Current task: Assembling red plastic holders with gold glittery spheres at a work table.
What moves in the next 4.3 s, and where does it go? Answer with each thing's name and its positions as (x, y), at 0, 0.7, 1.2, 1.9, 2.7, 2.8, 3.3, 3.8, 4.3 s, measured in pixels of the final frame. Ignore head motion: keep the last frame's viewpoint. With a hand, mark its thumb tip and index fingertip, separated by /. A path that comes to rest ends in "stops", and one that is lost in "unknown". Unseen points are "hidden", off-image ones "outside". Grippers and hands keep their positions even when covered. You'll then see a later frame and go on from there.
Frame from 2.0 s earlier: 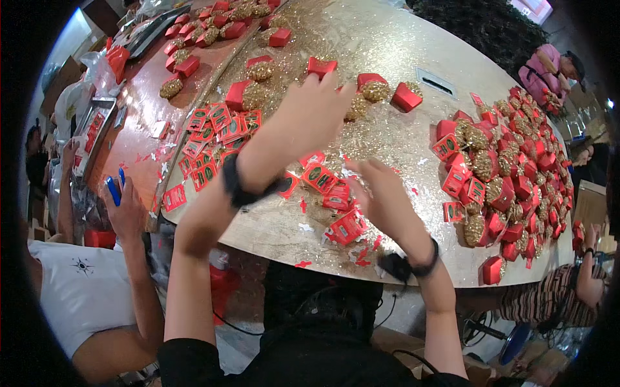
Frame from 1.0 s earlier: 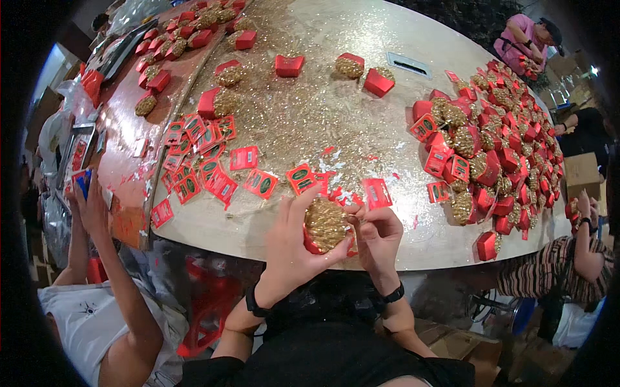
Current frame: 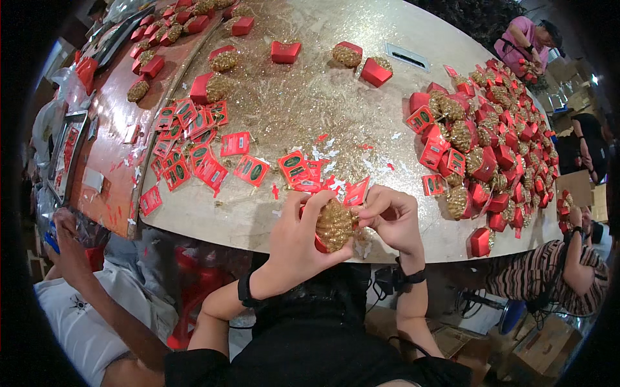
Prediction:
red and gold glitter fries ornament: (331, 225) (335, 219) (358, 208) hidden hidden hidden hidden hidden hidden
red and gold glitter fries ornament: (377, 71) (377, 71) (377, 71) (383, 65) (257, 201) (261, 198) (297, 211) (316, 220) (324, 232)
red paper hang tag: (356, 192) (362, 184) (381, 183) hidden hidden hidden hidden hidden hidden
left hand: (343, 241)/(330, 194) (349, 237)/(331, 187) (362, 226)/(352, 172) (397, 66)/(382, 46) (244, 191)/(252, 169) (243, 185)/(250, 173) (313, 222)/(299, 188) (321, 233)/(310, 198) (325, 245)/(324, 213)
right hand: (363, 214)/(360, 217) (363, 204)/(362, 210) (379, 207)/(378, 209) (403, 216)/(406, 207) (312, 207)/(308, 196) (315, 203)/(305, 192) (354, 196)/(347, 181) (343, 213)/(342, 198) (364, 224)/(350, 222)

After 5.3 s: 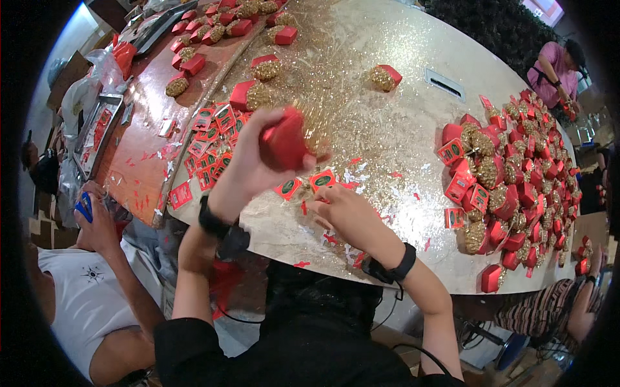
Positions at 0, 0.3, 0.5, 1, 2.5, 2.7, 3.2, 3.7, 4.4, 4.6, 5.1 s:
red and gold glitter fries ornament: (288, 138) (297, 221) (311, 236) (327, 256) hidden hidden hidden hidden hidden hidden hidden
red and gold glitter fries ornament: (385, 77) (385, 77) (385, 77) (385, 77) (339, 89) (269, 170) (323, 225) (318, 238) (323, 239) (326, 238) (427, 194)
red paper hang tag: (288, 187) (288, 187) (288, 187) (288, 187) (288, 187) (306, 193) (362, 212) (357, 214) (350, 217) (350, 215) hidden
left hand: (277, 107)/(294, 116) (272, 222)/(299, 198) (299, 244)/(312, 215) (334, 271)/(335, 232) (347, 56)/(363, 61) (240, 142)/(270, 140) (308, 227)/(308, 209) (311, 246)/(299, 230) (315, 244)/(304, 233) (323, 246)/(306, 234) (342, 188)/(315, 139)
right hand: (322, 218)/(316, 206) (334, 209)/(330, 203) (350, 235)/(350, 225) (361, 242)/(359, 236) (336, 195)/(329, 188) (306, 191)/(292, 182) (370, 217)/(366, 207) (352, 235)/(353, 222) (359, 227)/(358, 230) (361, 226)/(363, 230) (461, 208)/(462, 203)

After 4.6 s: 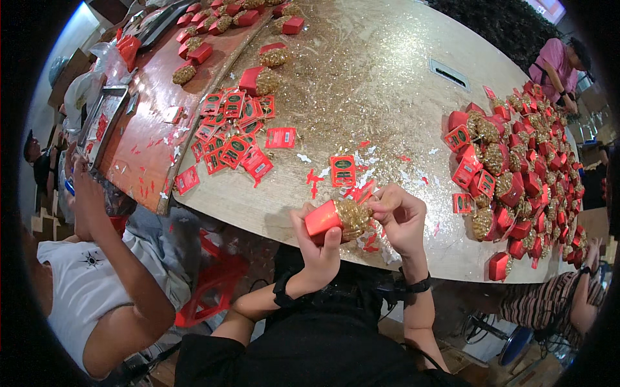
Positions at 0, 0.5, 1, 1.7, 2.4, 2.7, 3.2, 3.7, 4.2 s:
red and gold glitter fries ornament: (337, 221) (437, 176) hidden hidden hidden hidden hidden hidden hidden
red and gold glitter fries ornament: (259, 80) (259, 80) (250, 83) (323, 186) (333, 209) (345, 219) hidden hidden hidden
red and gold glitter fries ornament: (273, 54) (273, 54) (273, 54) (273, 54) (273, 54) (273, 54) (273, 54) (273, 54) (277, 68)
red paper hang tag: (343, 171) (343, 171) (343, 171) (355, 186) (371, 229) (376, 245) hidden hidden hidden
left hand: (335, 227)/(316, 217) (355, 168)/(326, 122) (275, 75)/(254, 50) (337, 199)/(320, 162) (346, 228)/(342, 191) (350, 233)/(359, 201) (323, 183)/(301, 150) (248, 7)/outside (252, 52)/(239, 44)
right hand: (372, 209)/(375, 212) (471, 190)/(472, 185) (374, 190)/(374, 178) (371, 185)/(372, 170) (373, 205)/(366, 201) (381, 208)/(376, 210) (404, 233)/(426, 208) (407, 255)/(407, 258) (383, 196)/(386, 193)

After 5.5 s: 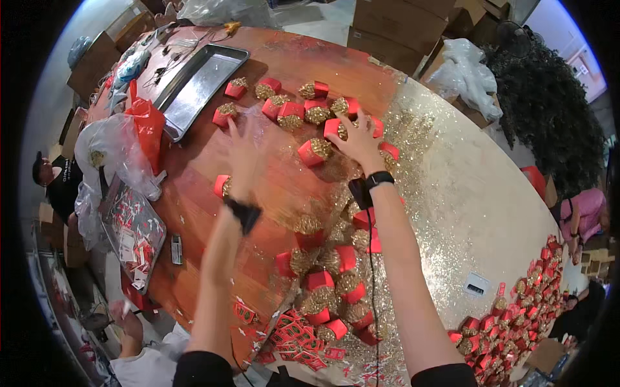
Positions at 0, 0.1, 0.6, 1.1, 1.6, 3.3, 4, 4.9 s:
red and gold glitter fries ornament: (225, 114) (217, 112) (267, 178) hidden hidden hidden hidden hidden
red and gold glitter fries ornament: (236, 88) (236, 88) (227, 88) (317, 153) hidden hidden hidden hidden
red and gold glitter fries ornament: (336, 130) (330, 145) hidden hidden hidden hidden hidden hidden
left hand: (274, 139)/(253, 116) (237, 106)/(218, 92) (248, 96)/(233, 77) (314, 88)/(314, 73) (308, 170)/(287, 149) (361, 236)/(348, 205) (295, 343)/(276, 327) (317, 368)/(318, 362)
right hand: (337, 145)/(346, 120) (333, 154)/(336, 133) (354, 276)/(352, 264) (394, 330)/(393, 324) (397, 329)/(397, 325) (386, 382)/(390, 374) (337, 376)/(338, 371) (332, 382)/(331, 376)

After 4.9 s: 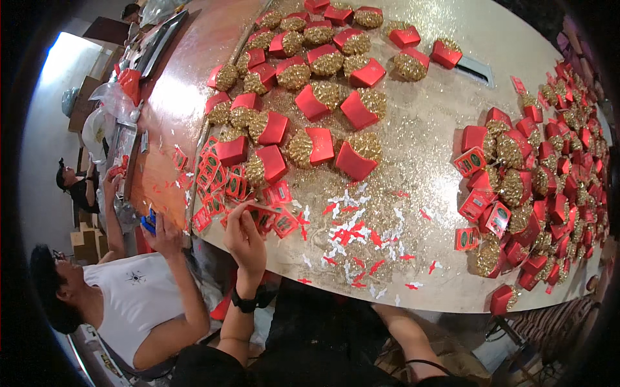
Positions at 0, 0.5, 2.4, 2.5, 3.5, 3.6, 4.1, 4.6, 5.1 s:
red and gold glitter fries ornament: (358, 157) (358, 157) (358, 157) (358, 157) (358, 157) (358, 151) (378, 268) hidden hidden
red and gold glitter fries ornament: (489, 257) (489, 257) (489, 257) (489, 257) (489, 257) (489, 257) (489, 257) (466, 283) (408, 271)
bunch of red hang tags: (263, 211) (318, 259) hidden hidden hidden hidden hidden hidden hidden
left hand: (246, 213)/(250, 204) (295, 242)/(303, 236) (326, 276)/(328, 271) (330, 274)/(332, 269) (351, 150)/(329, 114) (347, 141)/(338, 115) (388, 257)/(395, 228) (455, 298)/(480, 284) (418, 299)/(419, 270)
right hand: (341, 302)/(339, 293) (331, 268)/(336, 250) (439, 220)/(440, 206) (431, 230)/(435, 218) (426, 307)/(431, 305) (420, 299)/(427, 295) (387, 227)/(388, 220) (415, 302)/(419, 295) (405, 313)/(418, 312)

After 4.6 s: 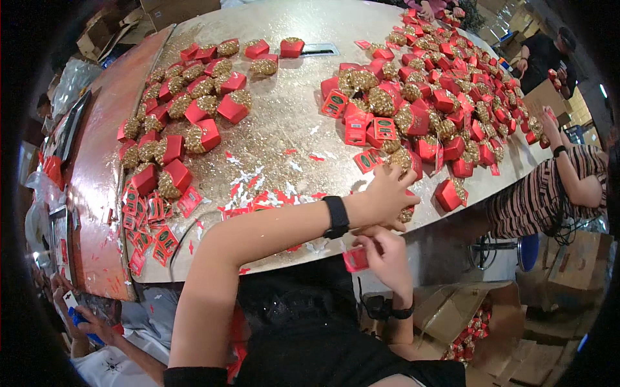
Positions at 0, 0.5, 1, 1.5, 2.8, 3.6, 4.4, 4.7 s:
red and gold glitter fries ornament: (402, 205) (324, 203) (258, 259) (263, 259) hidden hidden hidden hidden
red and gold glitter fries ornament: (174, 180) (174, 180) (174, 180) (174, 180) (173, 159) (240, 260) (410, 119) hidden
bunch of red hang tags: (164, 245) (164, 245) (164, 245) (164, 245) (164, 245) (164, 245) (189, 244) (200, 247)
left hand: (401, 222)/(414, 196) (344, 212)/(332, 195) (275, 259)/(241, 240) (287, 258)/(241, 244) (190, 168)/(177, 140) (250, 271)/(228, 238) (198, 243)/(170, 235) (209, 246)/(185, 236)
right hand: (360, 239)/(359, 232) (350, 244)/(360, 231) (291, 266)/(289, 253) (302, 251)/(293, 250) (313, 192)/(306, 181) (283, 246)/(276, 240) (415, 162)/(442, 143) (286, 239)/(281, 209)

